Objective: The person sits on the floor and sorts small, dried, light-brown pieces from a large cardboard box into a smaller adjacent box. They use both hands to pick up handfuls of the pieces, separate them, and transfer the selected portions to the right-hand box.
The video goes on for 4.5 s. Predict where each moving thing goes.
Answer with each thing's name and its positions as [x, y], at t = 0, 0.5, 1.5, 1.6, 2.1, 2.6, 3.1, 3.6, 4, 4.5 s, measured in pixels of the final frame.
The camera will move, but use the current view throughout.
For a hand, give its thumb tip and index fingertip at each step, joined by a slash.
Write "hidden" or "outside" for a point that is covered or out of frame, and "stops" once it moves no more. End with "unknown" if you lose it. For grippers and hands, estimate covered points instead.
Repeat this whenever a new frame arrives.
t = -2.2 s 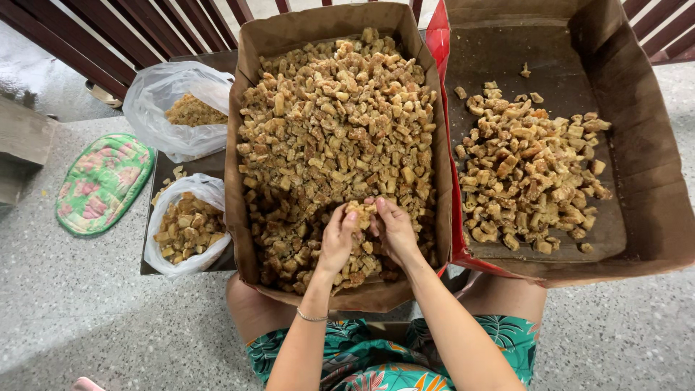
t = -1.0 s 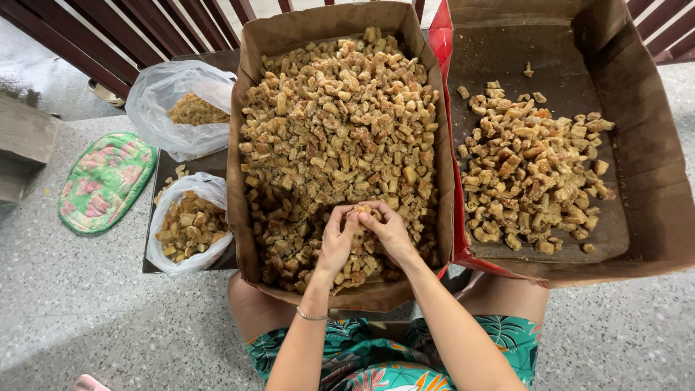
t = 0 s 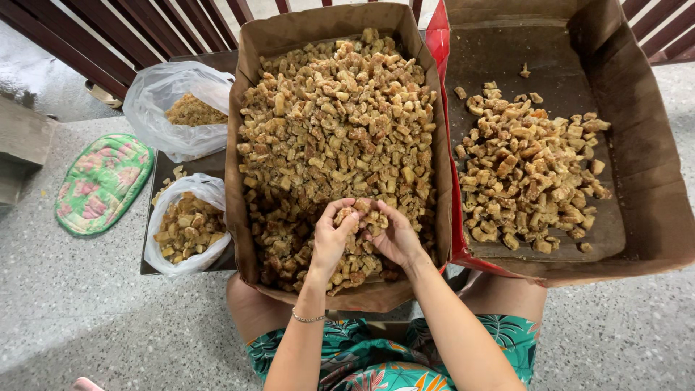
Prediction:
handful of dried light-brown pieces: [364, 217] [373, 213] [389, 219] [383, 218] [366, 221] [365, 223] [362, 220] [366, 222] [367, 222] [372, 222]
left hand: [354, 213]/[354, 202] [378, 220]/[365, 204] [375, 212]/[377, 202] [357, 197]/[378, 200] [357, 206]/[360, 196] [359, 209]/[358, 205] [345, 203]/[356, 208] [358, 204]/[358, 208] [361, 205]/[366, 208] [369, 205]/[367, 207]
right hand: [382, 203]/[365, 201] [387, 201]/[379, 186] [407, 192]/[381, 191] [407, 191]/[381, 191] [370, 208]/[359, 205] [369, 208]/[361, 205] [376, 205]/[363, 203] [373, 206]/[369, 209] [373, 206]/[365, 206] [379, 204]/[371, 205]

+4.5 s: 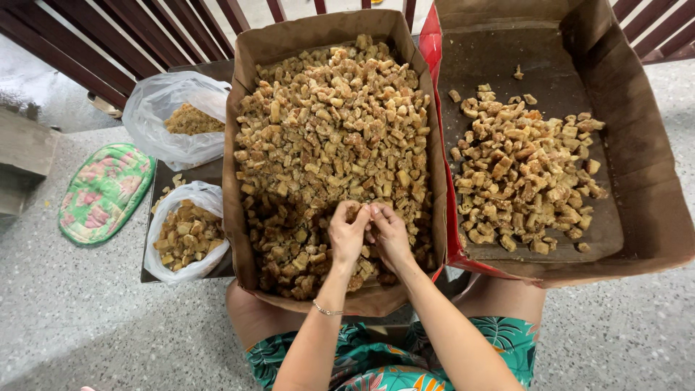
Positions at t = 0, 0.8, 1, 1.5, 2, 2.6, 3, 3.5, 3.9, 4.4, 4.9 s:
handful of dried light-brown pieces: [369, 225] [385, 214] [387, 218] [378, 223] [380, 221] [376, 225] [389, 217] [381, 224] stops
left hand: [366, 208]/[364, 210] [397, 221]/[387, 201] [368, 196]/[384, 194] [357, 191]/[380, 188] [369, 229]/[362, 211] [356, 207]/[355, 204] [330, 254]/[329, 232] [344, 225]/[347, 211] [359, 204]/[366, 206] [359, 197]/[369, 185] [333, 196]/[340, 182]
right hand: [375, 207]/[368, 207] [405, 197]/[388, 195] [405, 192]/[385, 193] [394, 195]/[367, 198] [396, 195]/[373, 189] [392, 195]/[366, 194] [404, 191]/[385, 191] [391, 199]/[376, 196] [399, 193]/[374, 192] [393, 197]/[365, 192] [392, 199]/[369, 194]

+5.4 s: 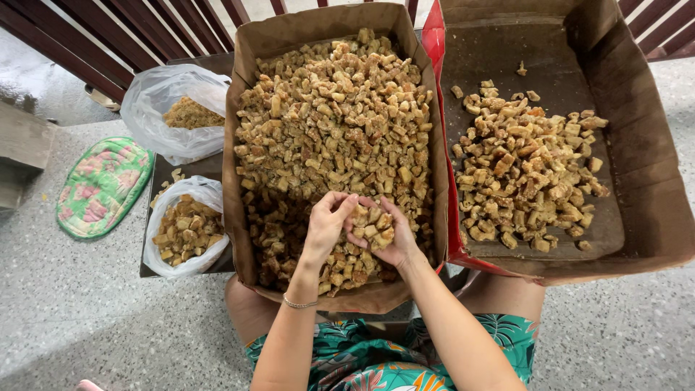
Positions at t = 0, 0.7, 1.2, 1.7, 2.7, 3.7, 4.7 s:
handful of dried light-brown pieces: [371, 226] [395, 216] [515, 110] hidden hidden hidden hidden
small bunch of dried light-brown pieces: hidden hidden hidden hidden [382, 222] [365, 213] [376, 217]
left hand: [354, 196]/[355, 200] [327, 227]/[315, 218] [353, 291]/[325, 239] [348, 286]/[324, 236] [349, 193]/[366, 188] [355, 210]/[352, 203] [355, 205]/[362, 204]
right hand: [383, 198]/[359, 199] [416, 184]/[393, 190] [612, 95]/[585, 105] [388, 198]/[381, 199] [393, 189]/[363, 191] [372, 209]/[365, 207] [386, 197]/[368, 196]

